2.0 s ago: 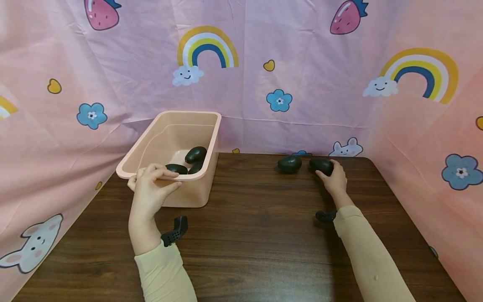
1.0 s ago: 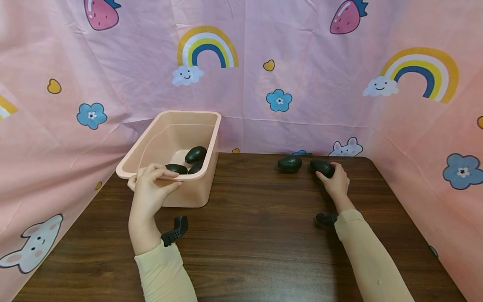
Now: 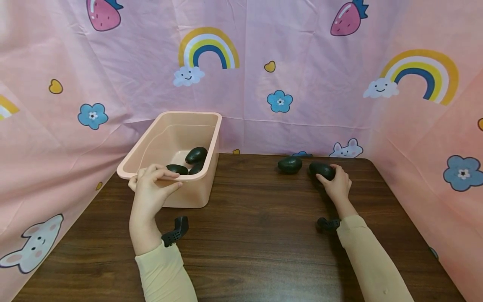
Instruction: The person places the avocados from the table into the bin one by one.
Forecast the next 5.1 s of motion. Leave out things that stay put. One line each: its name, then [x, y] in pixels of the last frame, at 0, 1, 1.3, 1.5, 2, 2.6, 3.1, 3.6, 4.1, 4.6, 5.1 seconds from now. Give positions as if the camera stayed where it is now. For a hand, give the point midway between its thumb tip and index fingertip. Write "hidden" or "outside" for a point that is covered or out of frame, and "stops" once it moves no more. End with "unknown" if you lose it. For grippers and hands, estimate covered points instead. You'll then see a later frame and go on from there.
dark green avocado: [322, 170] [321, 168] [320, 168] [320, 166] [320, 165] [318, 165] [316, 163] [309, 160] [302, 160] [289, 158] [278, 154]
right hand: [317, 169] [315, 167] [315, 167] [315, 166] [315, 165] [312, 165] [310, 163] [304, 161] [297, 161] [284, 159] [272, 154]

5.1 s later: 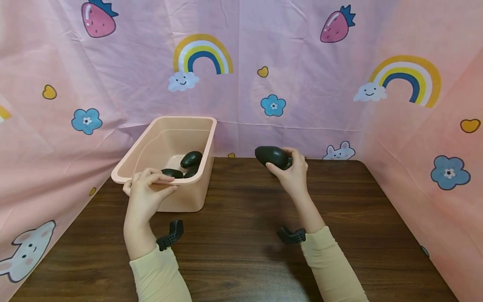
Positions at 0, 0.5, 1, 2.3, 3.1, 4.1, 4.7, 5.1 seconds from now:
dark green avocado: [272, 156] [260, 155] [247, 154] [221, 156] [207, 157] [195, 156] [189, 157] [185, 158]
right hand: [266, 156] [255, 155] [242, 154] [215, 156] [201, 157] [188, 155] [181, 156] [178, 157]

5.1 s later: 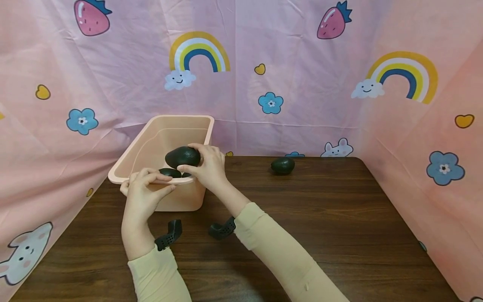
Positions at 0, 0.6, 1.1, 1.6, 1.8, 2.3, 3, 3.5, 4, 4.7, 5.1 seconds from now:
dark green avocado: [183, 158] [183, 159] [185, 172] stops

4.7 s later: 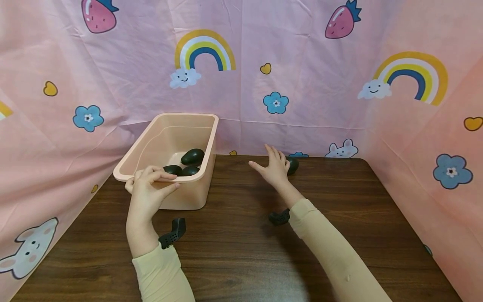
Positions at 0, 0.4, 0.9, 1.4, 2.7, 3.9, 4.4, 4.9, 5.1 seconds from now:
right hand: [250, 152] [256, 153] [265, 153] [273, 156] [278, 159] [278, 163] [274, 164] stops

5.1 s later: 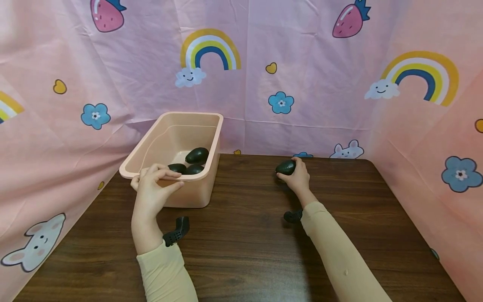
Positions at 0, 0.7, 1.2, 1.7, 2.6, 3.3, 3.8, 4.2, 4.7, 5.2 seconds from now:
dark green avocado: [287, 168] [286, 170] [284, 168] [282, 164] [273, 158] [268, 153] [266, 151] [262, 149] [258, 147] [253, 144]
right hand: [277, 165] [277, 166] [274, 164] [272, 161] [263, 156] [259, 151] [255, 149] [252, 147] [248, 145] [242, 142]

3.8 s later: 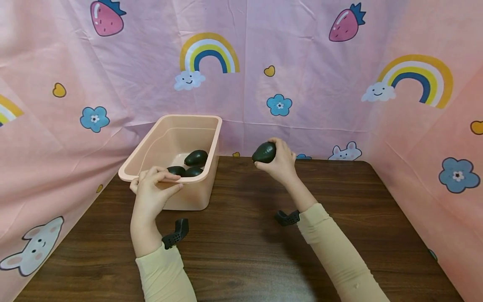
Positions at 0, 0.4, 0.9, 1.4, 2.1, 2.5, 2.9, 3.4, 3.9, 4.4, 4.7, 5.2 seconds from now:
dark green avocado: [265, 153] [261, 151] [257, 149] [252, 145] [240, 145] [234, 144] [225, 147] [216, 151] [209, 151] [202, 152] [199, 152] [196, 152]
right hand: [254, 151] [251, 149] [247, 147] [241, 143] [230, 143] [223, 143] [215, 146] [206, 149] [198, 151] [191, 151] [188, 150] [185, 151]

